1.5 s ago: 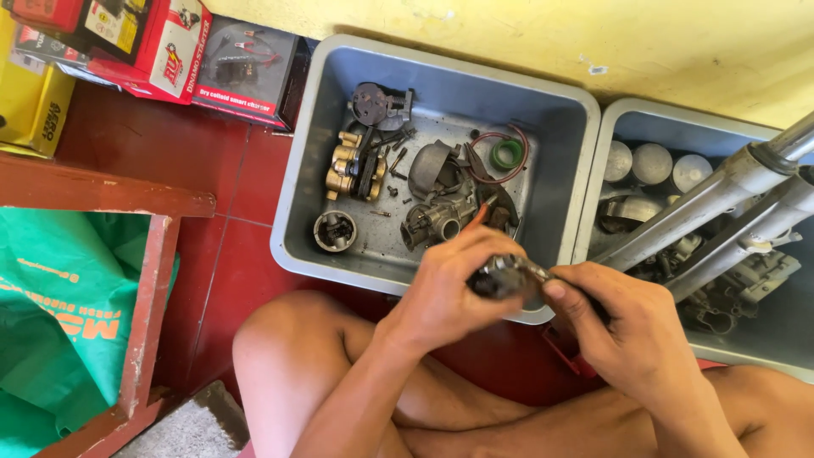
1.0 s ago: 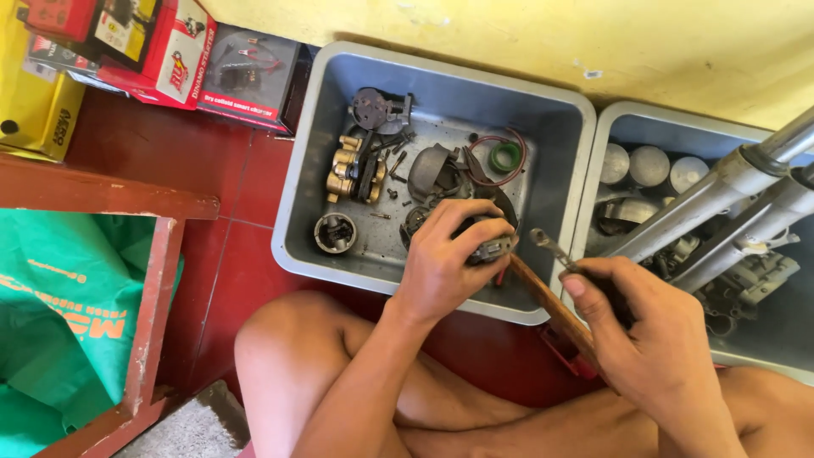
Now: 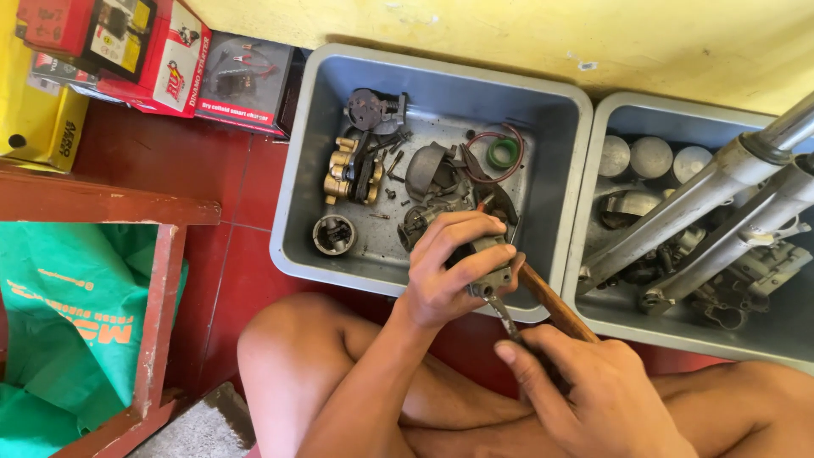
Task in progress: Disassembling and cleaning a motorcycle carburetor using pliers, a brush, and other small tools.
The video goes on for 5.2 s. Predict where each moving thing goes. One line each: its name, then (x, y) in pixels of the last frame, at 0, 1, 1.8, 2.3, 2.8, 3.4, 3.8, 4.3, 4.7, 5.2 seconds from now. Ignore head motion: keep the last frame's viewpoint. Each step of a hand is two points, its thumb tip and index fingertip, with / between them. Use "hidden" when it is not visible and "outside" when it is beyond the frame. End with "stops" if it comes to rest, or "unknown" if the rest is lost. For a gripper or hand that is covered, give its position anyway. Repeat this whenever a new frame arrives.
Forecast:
dark gray metal carburetor part: (490, 267) (505, 280) (496, 250) (496, 250) (496, 247) (496, 246) (495, 253) (494, 257) (516, 256) (501, 261)
small metal wrench: (519, 337) (624, 299) hidden hidden hidden hidden hidden hidden hidden (563, 251)
left hand: (520, 260)/(511, 249) (517, 303)/(522, 254) (502, 257)/(498, 237) (497, 233)/(500, 236) (503, 234)/(501, 237) (502, 235)/(500, 232) (495, 234)/(499, 238) (493, 231)/(499, 239) (516, 279)/(509, 268) (510, 245)/(512, 244)
right hand: (512, 363)/(515, 358) (567, 295)/(566, 251) (531, 236)/(523, 241) (526, 235)/(519, 234) (525, 236)/(520, 239) (523, 237)/(518, 236) (523, 242)/(516, 233) (521, 235)/(520, 239) (527, 223)/(522, 227) (535, 230)/(540, 257)

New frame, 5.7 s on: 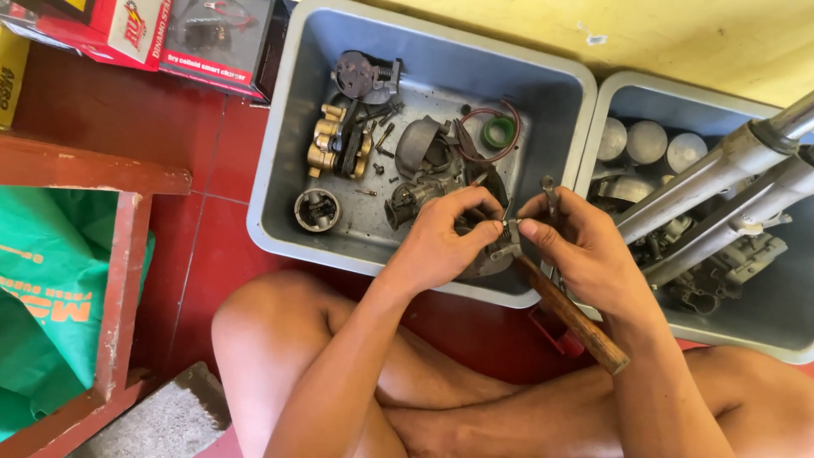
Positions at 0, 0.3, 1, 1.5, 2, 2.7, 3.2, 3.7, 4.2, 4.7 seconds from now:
right hand: (526, 221)/(524, 217) (521, 216)/(523, 241) (521, 220)/(521, 221) (525, 217)/(517, 205) (524, 235)/(515, 203) (523, 220)/(514, 198) (529, 232)/(519, 200) (540, 213)/(528, 189) (533, 214)/(527, 196) (532, 233)/(526, 208)

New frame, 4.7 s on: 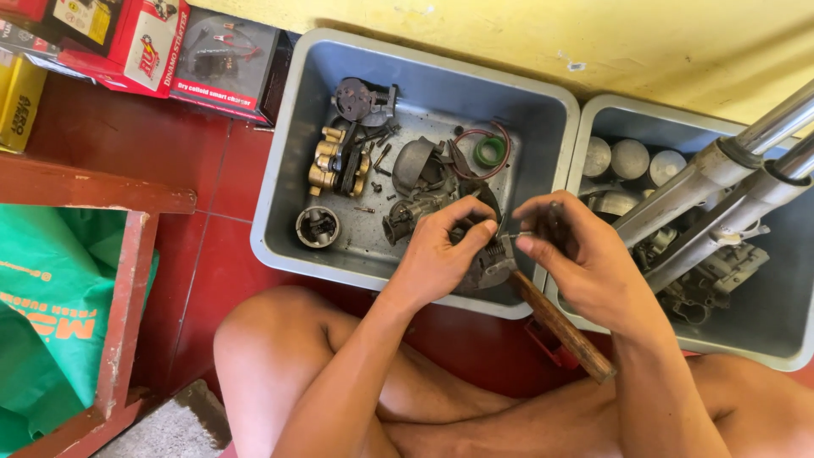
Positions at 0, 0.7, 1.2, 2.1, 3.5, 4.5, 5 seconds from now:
small metal wrench: (557, 226) (561, 231) (560, 230) (562, 228) (580, 221) (564, 234) (580, 236)
long thin bolt: (514, 234) (514, 232) (513, 235) (510, 233) (528, 213) (515, 238) (512, 231)
left hand: (488, 227)/(497, 228) (486, 223)/(494, 223) (486, 222)/(493, 225) (485, 219)/(494, 222) (488, 222)/(495, 222) (503, 242)/(507, 237) (499, 237)/(508, 222)
right hand: (522, 242)/(516, 218) (523, 236)/(520, 207) (533, 217)/(523, 206) (530, 222)/(523, 207) (542, 222)/(539, 207) (523, 222)/(543, 244) (519, 238)/(524, 231)

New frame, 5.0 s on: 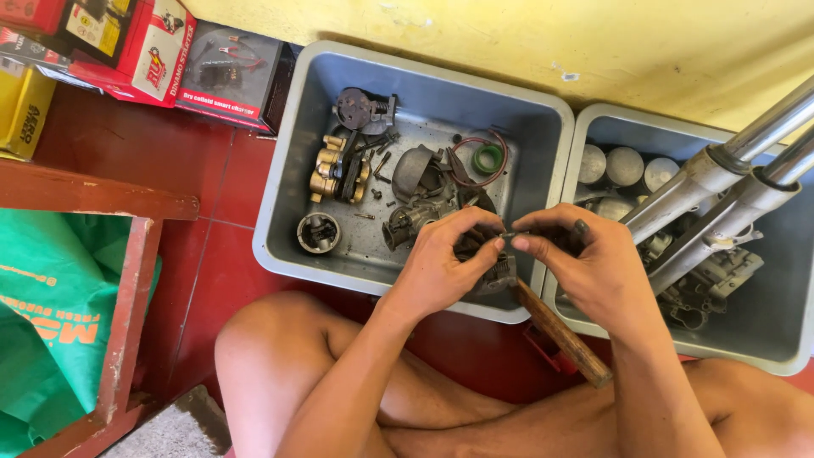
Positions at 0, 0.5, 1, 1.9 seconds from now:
small metal wrench: (575, 238) (561, 243) (559, 241) (566, 239)
right hand: (515, 241)/(520, 234) (523, 220)/(536, 256) (518, 241)/(523, 227) (526, 241)/(524, 234)

